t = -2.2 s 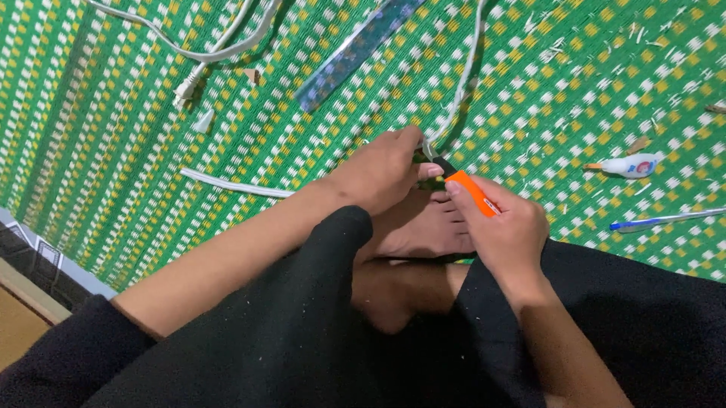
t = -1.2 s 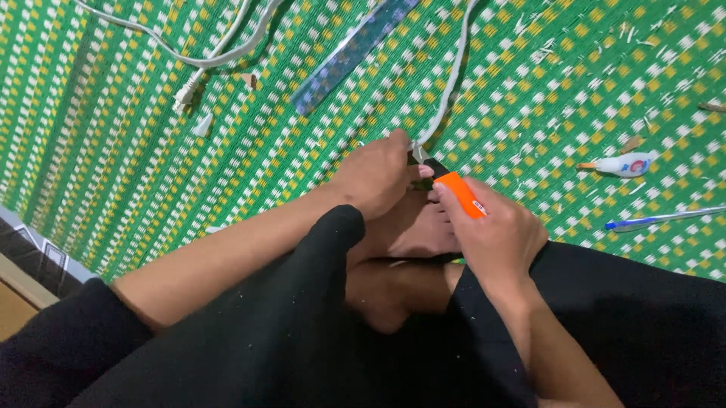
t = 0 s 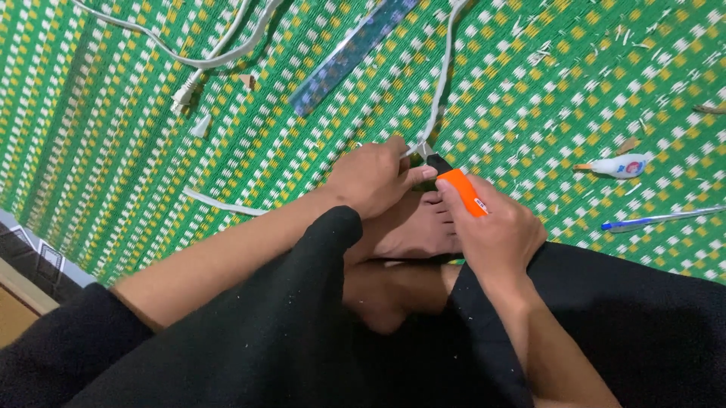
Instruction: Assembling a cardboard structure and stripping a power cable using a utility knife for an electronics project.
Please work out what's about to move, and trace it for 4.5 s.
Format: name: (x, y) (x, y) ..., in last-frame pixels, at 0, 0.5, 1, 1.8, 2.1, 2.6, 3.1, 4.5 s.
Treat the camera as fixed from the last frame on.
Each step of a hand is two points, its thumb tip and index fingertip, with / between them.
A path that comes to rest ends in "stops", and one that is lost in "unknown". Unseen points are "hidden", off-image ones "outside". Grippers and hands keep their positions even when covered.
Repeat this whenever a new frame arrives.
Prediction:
orange utility knife: (456, 185) (495, 165) (479, 172) (453, 184) (453, 183) (452, 184) stops
white power cable: (437, 102) (455, 102) (462, 102) (462, 102) (463, 101) (460, 101) (464, 104) (457, 100)
left hand: (428, 168)/(397, 169) (419, 173)/(424, 169) (407, 167)/(408, 185) (436, 169)/(413, 178) (431, 163)/(413, 176) (426, 162)/(412, 175) (419, 157)/(401, 165) (430, 158)/(401, 179)
right hand: (439, 184)/(466, 179) (487, 165)/(492, 163) (471, 174)/(476, 168) (445, 186)/(458, 205) (447, 187)/(459, 209) (442, 197)/(458, 184) (446, 185)/(451, 176) (437, 186)/(458, 174)

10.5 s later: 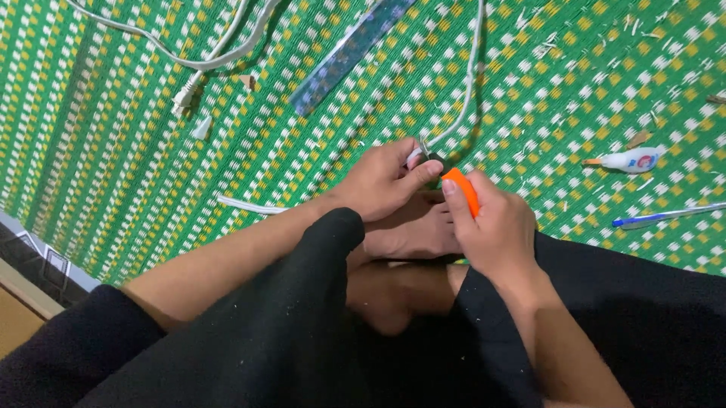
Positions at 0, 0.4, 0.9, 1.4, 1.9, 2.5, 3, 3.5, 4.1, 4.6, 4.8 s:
left hand: (440, 167)/(412, 175) (436, 165)/(406, 171) (435, 166)/(405, 173) (435, 166)/(402, 177) (428, 158)/(399, 172) (436, 165)/(412, 167) (433, 167)/(413, 172) (433, 166)/(408, 174) (426, 165)/(400, 171) (430, 163)/(395, 175) (438, 167)/(408, 168)
right hand: (448, 184)/(461, 203) (442, 185)/(467, 198) (436, 184)/(472, 197) (434, 185)/(474, 195) (438, 184)/(469, 191) (441, 186)/(458, 201) (441, 187)/(459, 208) (440, 184)/(468, 202) (429, 188)/(469, 196) (440, 182)/(475, 197) (439, 183)/(466, 200)

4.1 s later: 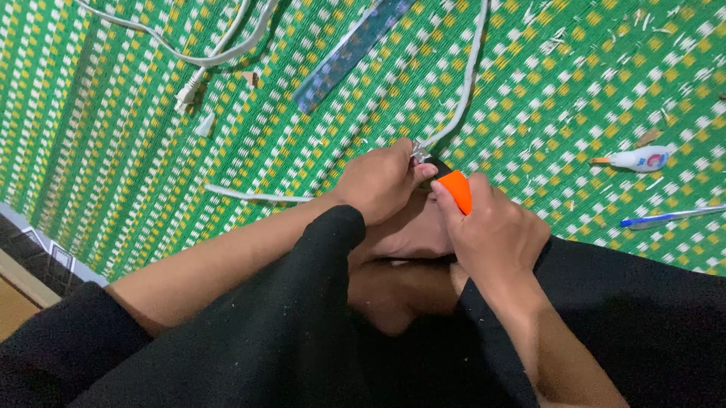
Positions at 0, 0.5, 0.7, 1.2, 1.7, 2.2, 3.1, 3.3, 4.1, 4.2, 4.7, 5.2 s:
white power cable: (464, 102) (466, 99) (468, 100) (474, 105) (491, 106) (490, 108) (480, 106) stops
left hand: (431, 166)/(404, 172) (435, 164)/(399, 176) (442, 168)/(412, 169) (439, 174)/(425, 167) (434, 169)/(425, 174) (437, 164)/(417, 172) (436, 165)/(405, 176) (435, 164)/(404, 179) (439, 163)/(411, 173) (439, 164)/(411, 174) (437, 161)/(405, 175) (435, 161)/(400, 175)
right hand: (434, 188)/(474, 197) (444, 183)/(480, 198) (443, 184)/(471, 201) (452, 183)/(467, 207) (449, 181)/(464, 206) (447, 184)/(466, 206) (441, 186)/(475, 201) stops

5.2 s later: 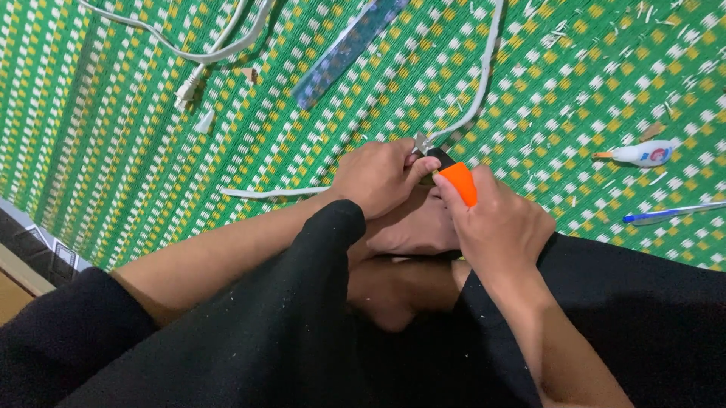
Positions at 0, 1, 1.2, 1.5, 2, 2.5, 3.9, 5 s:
orange utility knife: (456, 177) (458, 175) (461, 173) (462, 177) (496, 164) (458, 181) stops
left hand: (432, 159)/(398, 173) (436, 155)/(392, 176) (439, 155)/(394, 176) (442, 157)/(390, 177) (441, 164)/(391, 177) (430, 163)/(397, 172) (417, 156)/(396, 170) (417, 156)/(396, 167)
right hand: (438, 182)/(476, 195) (441, 178)/(478, 190) (442, 176)/(479, 187) (446, 179)/(483, 189) (468, 167)/(491, 185) (444, 185)/(468, 194) stops

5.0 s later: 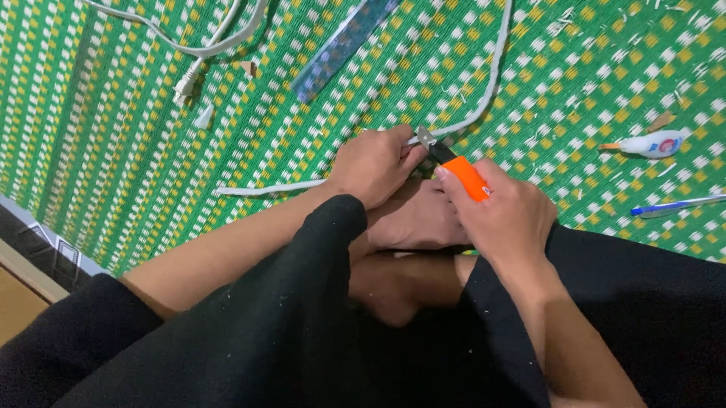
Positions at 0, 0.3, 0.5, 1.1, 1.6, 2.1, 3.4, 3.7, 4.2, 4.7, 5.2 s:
right hand: (444, 172)/(474, 188) (441, 174)/(475, 189) (438, 173)/(475, 191) (448, 174)/(478, 193) (437, 183)/(470, 198) (442, 182)/(468, 198) (441, 186)/(472, 203) (444, 184)/(468, 203) (443, 183)/(470, 204) (444, 180)/(469, 198) (440, 187)/(468, 206)

